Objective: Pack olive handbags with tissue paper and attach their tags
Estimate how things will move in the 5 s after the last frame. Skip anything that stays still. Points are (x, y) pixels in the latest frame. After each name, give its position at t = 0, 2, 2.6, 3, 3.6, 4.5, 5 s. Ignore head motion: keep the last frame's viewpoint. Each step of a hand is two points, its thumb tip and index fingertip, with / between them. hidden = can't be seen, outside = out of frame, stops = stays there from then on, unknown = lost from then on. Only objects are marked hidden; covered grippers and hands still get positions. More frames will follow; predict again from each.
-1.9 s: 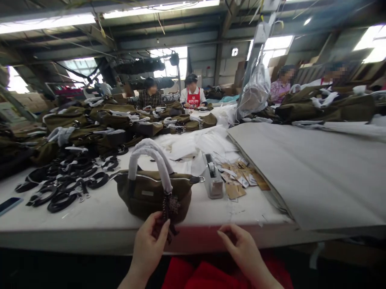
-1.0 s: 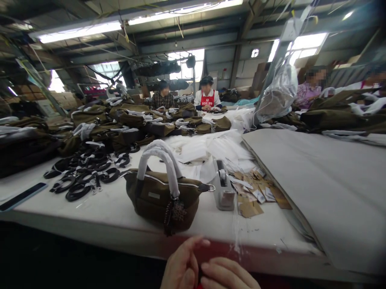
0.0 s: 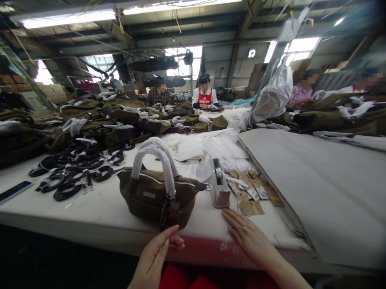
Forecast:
leopard-print charm with braided cord: (174, 211) (172, 214) (168, 223) (169, 226) stops
left hand: (166, 239)/(176, 229) (163, 213)/(159, 209) (164, 211)/(161, 207) (163, 216)/(163, 207) (163, 219)/(162, 209) (162, 223)/(160, 212) (162, 224)/(161, 212)
right hand: (228, 229)/(222, 214) (186, 216)/(186, 219) (169, 218)/(170, 226) (183, 218)/(182, 217) (180, 214)/(180, 215) (180, 216)/(180, 219) (176, 215)/(175, 221)

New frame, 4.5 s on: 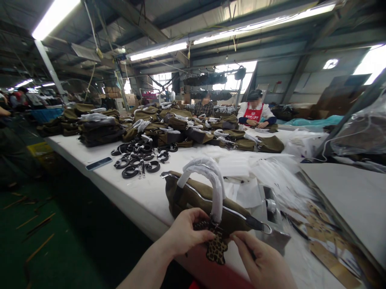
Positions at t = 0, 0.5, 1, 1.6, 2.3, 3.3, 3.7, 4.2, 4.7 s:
leopard-print charm with braided cord: (216, 246) (217, 246) (216, 241) (219, 236) (222, 240) (216, 236) (214, 235) (213, 235) (210, 243)
left hand: (214, 238)/(210, 225) (214, 238)/(211, 224) (209, 221)/(212, 223) (209, 221)/(214, 221) (208, 221)/(219, 216) (207, 225)/(210, 221) (207, 223)/(210, 222) (207, 224)/(211, 221) (215, 208)/(215, 221)
right hand: (233, 239)/(228, 242) (229, 235)/(222, 241) (223, 232)/(218, 239) (230, 232)/(225, 230) (224, 223)/(225, 239) (218, 226)/(218, 237) (217, 228)/(219, 240) (218, 229)/(216, 238) unknown

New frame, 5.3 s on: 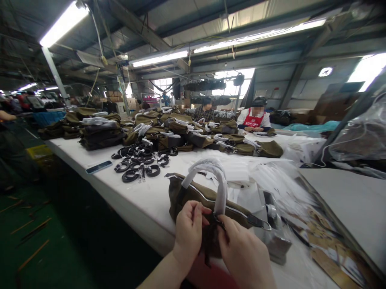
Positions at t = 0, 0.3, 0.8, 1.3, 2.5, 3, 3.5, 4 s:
olive handbag with wrapped handles: (209, 207) (209, 206) (209, 209) (212, 216) (212, 217) (212, 216) (216, 223) (219, 232)
leopard-print charm with braided cord: (212, 241) (212, 240) (213, 246) (220, 252) (218, 255) (223, 248) (235, 262) (235, 262)
left hand: (201, 203)/(205, 211) (210, 213)/(212, 212) (214, 225)/(218, 228) (223, 230)/(222, 232) (218, 235)/(227, 240) (220, 234)/(227, 235) (213, 205)/(215, 209) (244, 240)/(240, 241)
right hand: (224, 227)/(219, 220) (225, 224)/(219, 228) (221, 229)/(218, 232) (223, 230)/(222, 243) (220, 231)/(217, 230) (225, 227)/(224, 233) (238, 235)/(235, 239) (247, 237)/(242, 247)

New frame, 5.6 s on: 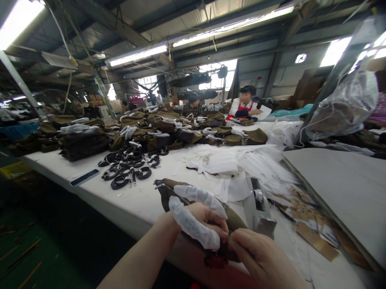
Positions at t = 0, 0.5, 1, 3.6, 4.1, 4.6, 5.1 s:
olive handbag with wrapped handles: (202, 225) (200, 226) (199, 222) (194, 232) (187, 225) (203, 216) (211, 212)
brown cardboard hang tag: (317, 242) (317, 242) (317, 242) (317, 242) (317, 242) (317, 242) (316, 232)
right hand: (228, 239)/(237, 259) (228, 229)/(235, 251) (232, 219)/(233, 233) unknown

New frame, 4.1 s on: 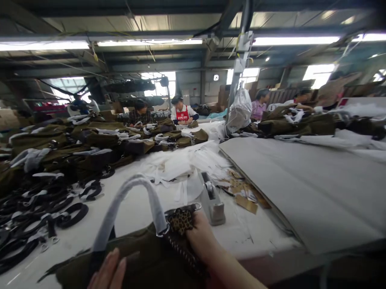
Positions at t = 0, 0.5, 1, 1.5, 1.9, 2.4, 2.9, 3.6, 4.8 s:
olive handbag with wrapped handles: (142, 261) (159, 238) (167, 229) (170, 230) (170, 230) (170, 230) (176, 227) (165, 224) (176, 223)
brown cardboard hang tag: (246, 204) (246, 204) (245, 199) (205, 264) (183, 274) outside outside (133, 266) (138, 262)
right hand: (184, 230)/(175, 221) (224, 195)/(222, 196) (244, 201)/(245, 202) (204, 274)/(209, 278) outside/(184, 280) unknown

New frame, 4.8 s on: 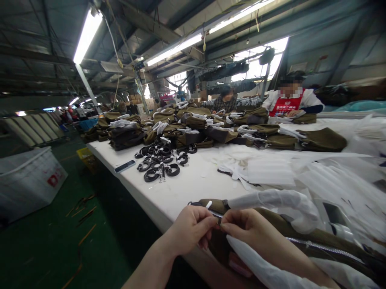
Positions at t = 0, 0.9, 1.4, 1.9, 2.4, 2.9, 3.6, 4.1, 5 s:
olive handbag with wrapped handles: (274, 249) (278, 245) (279, 245) (274, 254) (248, 239) (247, 235) (260, 253) (258, 261) (257, 263)
brown cardboard hang tag: (238, 263) (239, 264) (238, 266) (228, 261) (228, 261) (228, 261) (228, 261) (228, 261) hidden
left hand: (220, 216)/(215, 229) (222, 214)/(219, 231) (220, 216)/(220, 231) (183, 200)/(181, 196) (193, 208)/(189, 199) (194, 203)/(191, 188) (263, 210)/(265, 214) (308, 259)/(277, 252) (277, 208)/(238, 215)
right hand: (219, 224)/(222, 235) (222, 218)/(227, 227) (222, 218)/(225, 228) unknown

